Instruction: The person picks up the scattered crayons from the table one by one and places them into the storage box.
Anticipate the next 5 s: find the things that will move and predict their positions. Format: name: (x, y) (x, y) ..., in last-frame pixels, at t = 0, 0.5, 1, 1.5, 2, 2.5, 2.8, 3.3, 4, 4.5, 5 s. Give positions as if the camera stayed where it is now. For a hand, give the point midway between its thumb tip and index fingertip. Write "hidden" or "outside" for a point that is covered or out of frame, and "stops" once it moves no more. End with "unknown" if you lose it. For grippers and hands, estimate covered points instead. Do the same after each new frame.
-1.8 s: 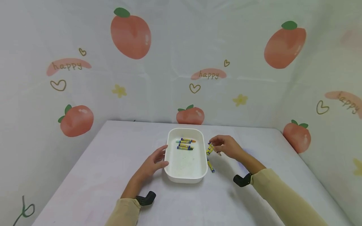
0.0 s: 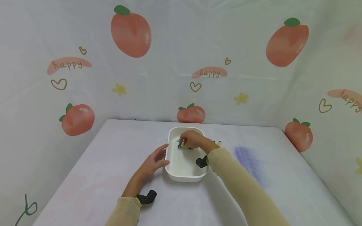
dark crayon with yellow wrapper: (212, 166) (212, 166) (212, 166) (212, 166) (212, 166) (212, 166) (212, 166) (213, 166) (217, 164) (215, 153) (206, 140)
right hand: (182, 146) (181, 146) (184, 142) (195, 140) (204, 145) (207, 151) (206, 158) (207, 161) (212, 159) (211, 149) (201, 137)

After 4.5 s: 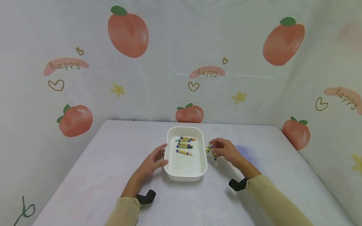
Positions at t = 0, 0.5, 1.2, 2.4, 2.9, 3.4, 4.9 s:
dark crayon with yellow wrapper: (213, 153) (204, 139) (193, 139) (184, 150) stops
right hand: (210, 148) (199, 136) (185, 136) (180, 143) (184, 138) (195, 134) (213, 144)

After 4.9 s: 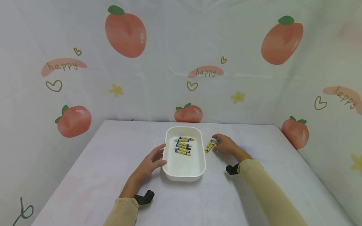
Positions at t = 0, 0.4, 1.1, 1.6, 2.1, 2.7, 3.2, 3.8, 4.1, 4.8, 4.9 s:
white crayon with yellow wrapper: (216, 143) (217, 143) (218, 151) (218, 149) (214, 145) (204, 136) (194, 132) (184, 135) (183, 141) (183, 147) (183, 147)
right hand: (212, 144) (212, 145) (214, 151) (214, 151) (210, 144) (200, 134) (189, 130) (180, 135) (178, 140) (180, 139) (181, 138)

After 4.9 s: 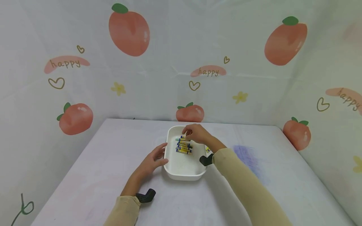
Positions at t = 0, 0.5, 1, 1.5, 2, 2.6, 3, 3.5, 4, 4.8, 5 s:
pale green crayon with yellow wrapper: (208, 149) (208, 149) (208, 149) (208, 149) (212, 149) (213, 149) (216, 147) (219, 141) (211, 133) (195, 131) (192, 137)
right hand: (183, 137) (193, 132) (204, 137) (209, 145) (211, 151) (211, 151) (214, 147) (215, 141) (208, 133) (192, 131) (187, 136)

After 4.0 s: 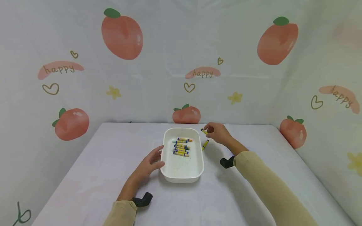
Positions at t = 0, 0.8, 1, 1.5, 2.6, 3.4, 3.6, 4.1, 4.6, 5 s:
pale green crayon with yellow wrapper: (206, 134) (190, 133) (187, 138) (185, 146) (180, 160) stops
right hand: (204, 134) (188, 133) (183, 138) (179, 149) (180, 144) (195, 136) (199, 136) (201, 139) (202, 142) (207, 147)

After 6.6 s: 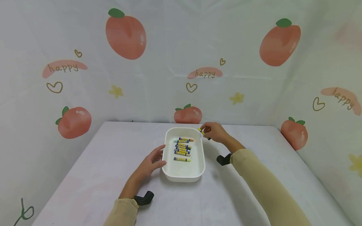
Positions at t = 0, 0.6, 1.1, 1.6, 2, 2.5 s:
yellow crayon with yellow wrapper: (204, 134) (192, 137) (184, 144) (182, 150) (179, 157) (179, 157)
right hand: (200, 133) (188, 136) (181, 143) (178, 149) (178, 148) (184, 141)

